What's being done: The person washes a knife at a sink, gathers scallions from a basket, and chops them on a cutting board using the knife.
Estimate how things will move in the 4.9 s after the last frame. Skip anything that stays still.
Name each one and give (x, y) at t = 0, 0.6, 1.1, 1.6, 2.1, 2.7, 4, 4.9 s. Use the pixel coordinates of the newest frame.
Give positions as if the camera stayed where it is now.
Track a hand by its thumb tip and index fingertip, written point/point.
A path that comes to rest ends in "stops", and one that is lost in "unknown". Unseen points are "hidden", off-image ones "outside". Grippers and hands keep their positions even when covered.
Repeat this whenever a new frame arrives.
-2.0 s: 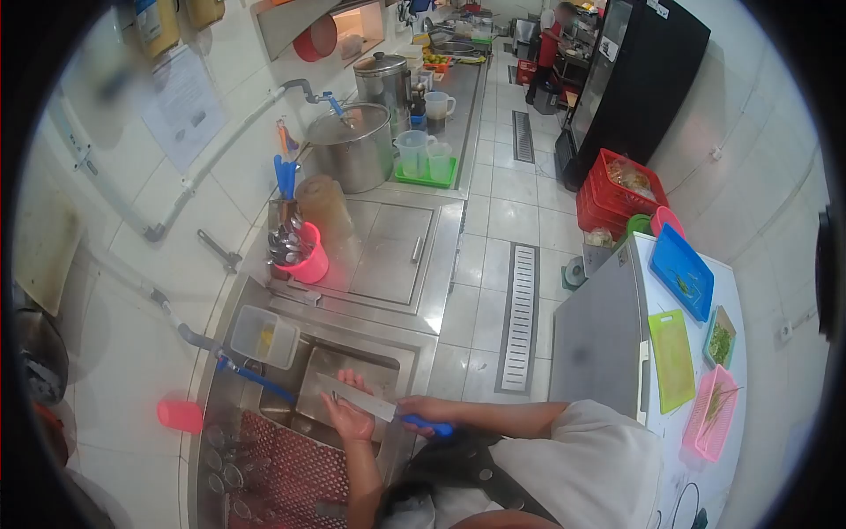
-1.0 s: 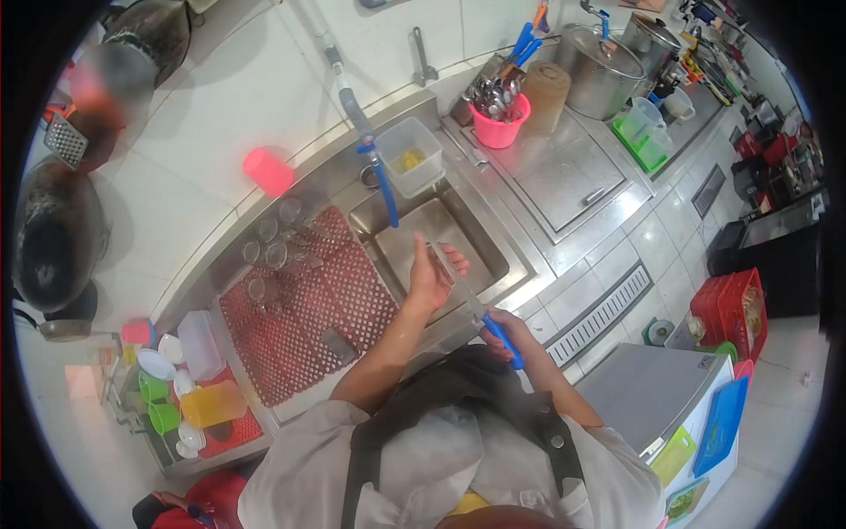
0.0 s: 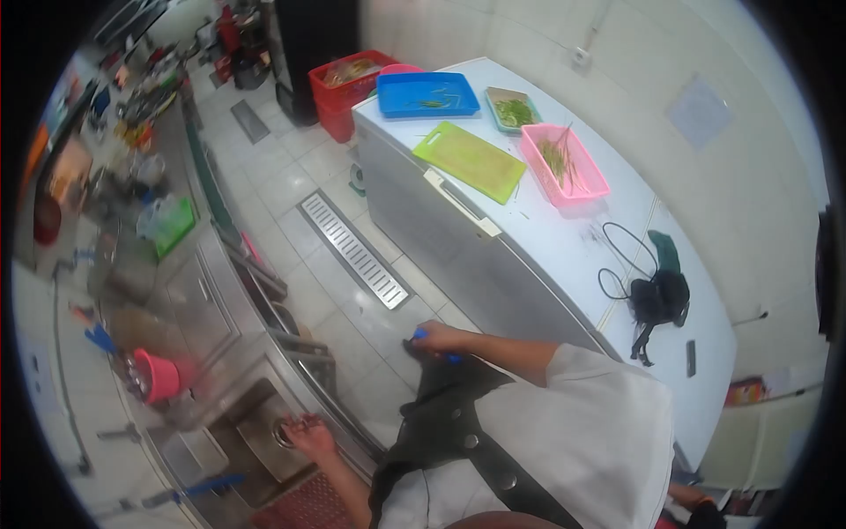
blue-handled kitchen knife: (418, 335) (489, 167) stops
bunch of scallions: (556, 160) (556, 160) (552, 159) (556, 170) (556, 170) (550, 159) (546, 167) (583, 164)
left hand: (281, 426)/(284, 413) (420, 215)/(413, 215) (477, 168)/(477, 165) (473, 159)/(476, 158) stops
right hand: (415, 345)/(417, 345) (499, 178)/(498, 166) (552, 169)/(555, 170) (591, 164)/(594, 162) (571, 187)/(570, 183) (548, 174)/(561, 170) (552, 180)/(556, 180) (572, 163)/(573, 163)

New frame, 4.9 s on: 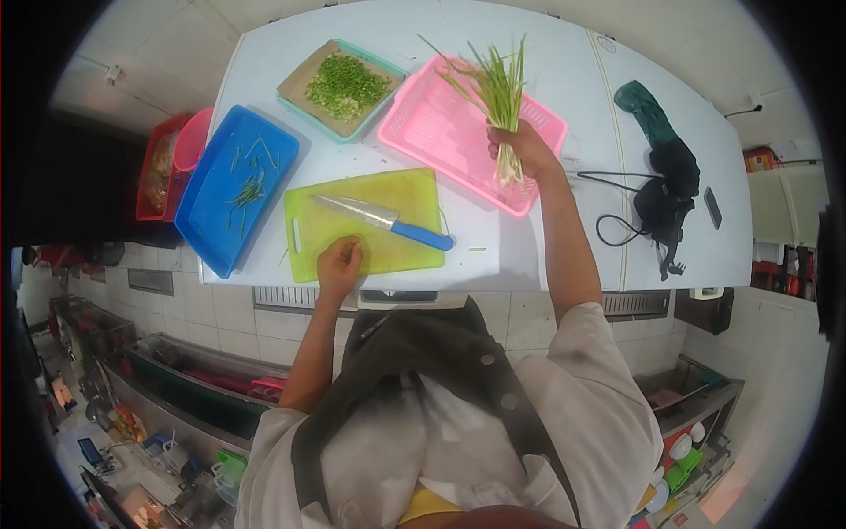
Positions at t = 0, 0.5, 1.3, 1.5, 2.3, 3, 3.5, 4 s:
bunch of scallions: (501, 108) (532, 108) (393, 216) (374, 210) (293, 228) (263, 194) (277, 196) (201, 275)
left hand: (358, 244)/(358, 241) (351, 238)/(351, 233) (325, 217)/(340, 208) (337, 225)/(351, 210) (310, 243)/(308, 226) (292, 206)/(281, 188) (299, 199)/(294, 186) (214, 278)/(209, 275)
right hand: (490, 133)/(488, 125) (523, 94)/(524, 102) (360, 243)/(361, 240) (337, 238)/(346, 222) (344, 279)/(332, 291) (327, 230)/(328, 216) (330, 255)/(328, 242) (291, 221)/(287, 213)

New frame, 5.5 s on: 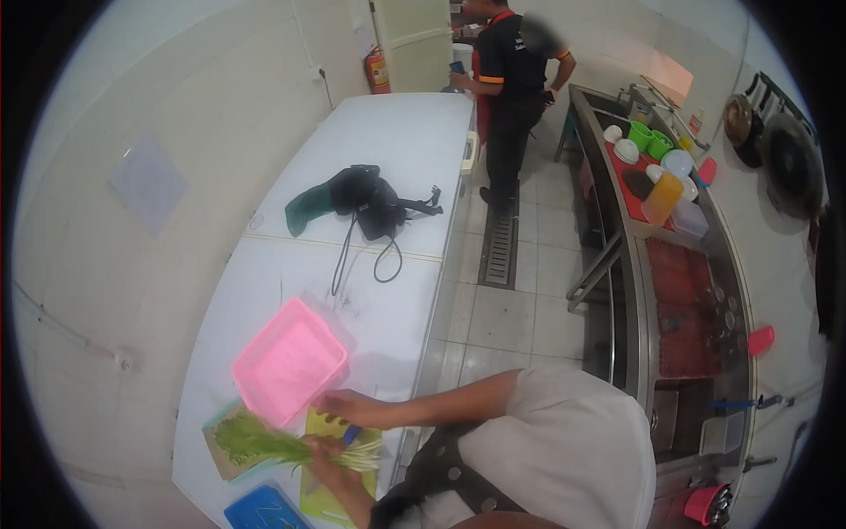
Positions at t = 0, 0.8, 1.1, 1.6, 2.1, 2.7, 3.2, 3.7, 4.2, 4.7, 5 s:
bunch of scallions: (291, 448) (282, 495) (276, 492) (268, 493) (264, 518) outside (302, 525) (300, 517) outside outside outside
left hand: (312, 441)/(312, 438) (292, 462)/(295, 468) (287, 463)/(285, 466) (277, 468)/(281, 473) (258, 511)/(265, 510) outside (301, 502)/(290, 495) (315, 499)/(322, 498) (298, 519)/(313, 520) outside outside
right hand: (323, 407)/(316, 409) (309, 434)/(303, 456) (306, 435)/(304, 459) (295, 449)/(292, 465) (303, 457)/(303, 475) (256, 343)/(271, 358) (352, 508)/(319, 507) (358, 511)/(334, 499) (370, 501)/(381, 492) outside outside

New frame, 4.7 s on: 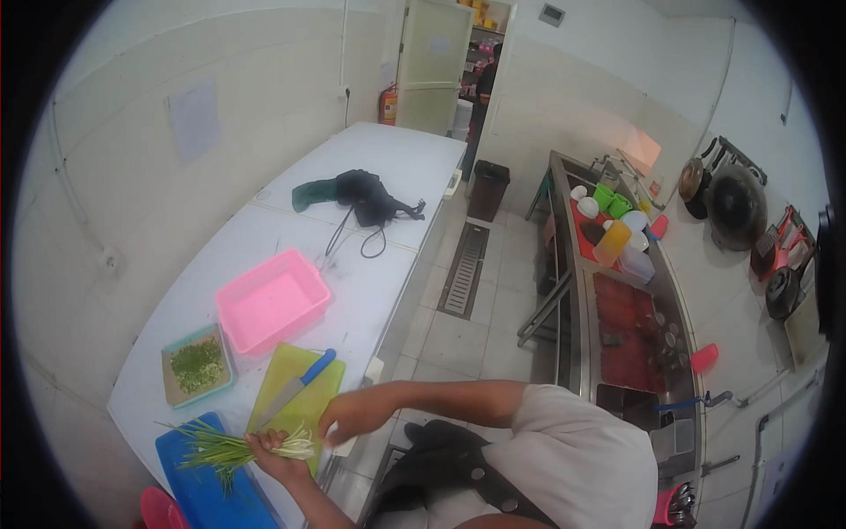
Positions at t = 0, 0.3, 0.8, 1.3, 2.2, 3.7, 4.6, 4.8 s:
blue-handled kitchen knife: (296, 387) (296, 387) (296, 387) (296, 387) (296, 387) (322, 363) (322, 375) (330, 373)
bunch of scallions: (249, 448) (248, 473) (250, 461) (241, 444) (275, 436) (287, 426) stops
left hand: (242, 435)/(259, 443) (247, 459)/(263, 466) (256, 446)/(272, 457) (252, 428)/(269, 436) (276, 413)/(269, 415) (313, 405)/(291, 391) (311, 398)/(290, 387) (309, 397)/(290, 388)
right hand: (332, 443)/(327, 441) (332, 454)/(339, 463) (310, 379)/(317, 397) (271, 338)/(268, 346) (305, 413)/(294, 409) (338, 365)/(330, 358) (337, 377)/(328, 367) (344, 375)/(339, 368)

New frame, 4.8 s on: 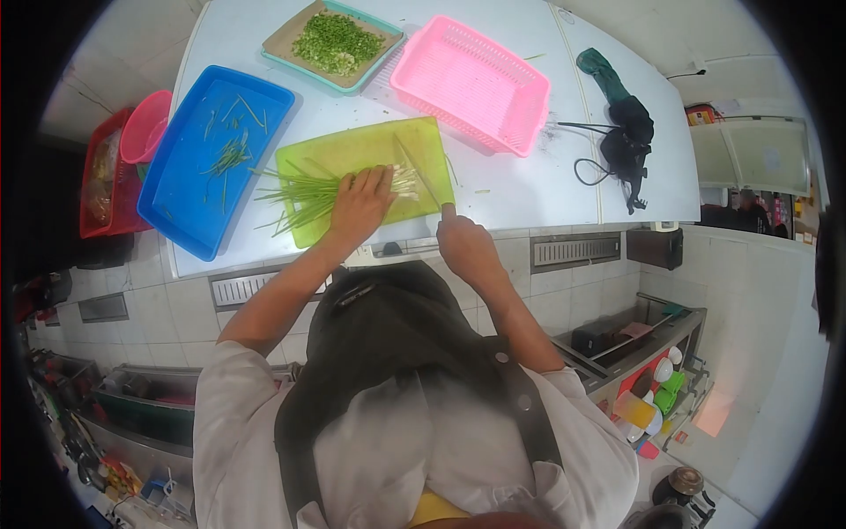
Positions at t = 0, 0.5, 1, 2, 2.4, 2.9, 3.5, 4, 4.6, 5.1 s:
blue-handled kitchen knife: (434, 200) (443, 206) (437, 197) (425, 211) (425, 184) (429, 215) (422, 184) (429, 213) (424, 182) (425, 213)
right hand: (445, 229)/(451, 217) (456, 233)/(461, 224) (446, 223)/(453, 216) (430, 242)/(436, 233) (432, 218)/(439, 208) (438, 246)/(444, 239) (427, 214)/(434, 208) (435, 240)/(442, 238) (426, 211)/(435, 204) (433, 244)/(439, 239)

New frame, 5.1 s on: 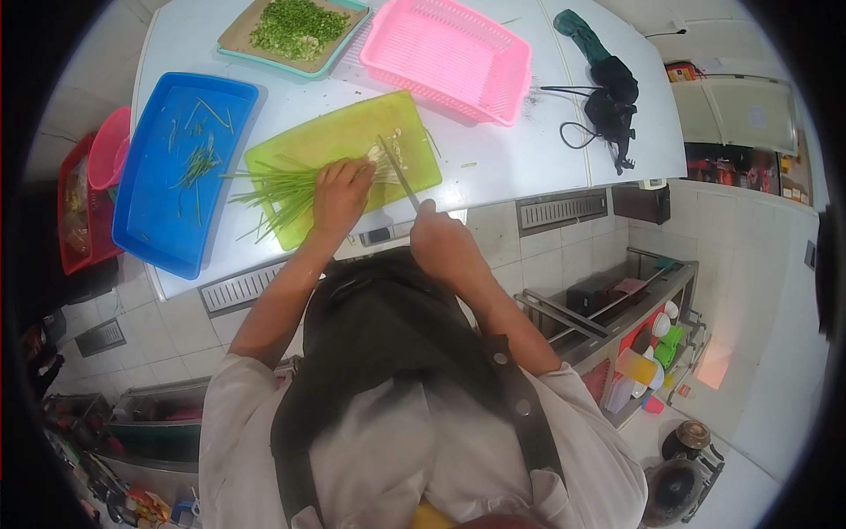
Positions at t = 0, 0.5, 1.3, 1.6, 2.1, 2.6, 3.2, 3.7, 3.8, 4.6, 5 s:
blue-handled kitchen knife: (412, 197) (397, 173) (398, 170) (402, 191) (406, 192) (392, 171) (394, 176) (405, 195) (398, 188) (394, 178) (403, 182)
right hand: (425, 230)/(431, 223) (404, 202)/(411, 191) (410, 200)/(415, 193) (408, 218)/(414, 211) (418, 215)/(423, 211) (401, 202)/(409, 194) (401, 204)/(409, 196) (416, 219)/(421, 212) (407, 216)/(413, 209) (402, 204)/(408, 198) (416, 202)/(420, 197)

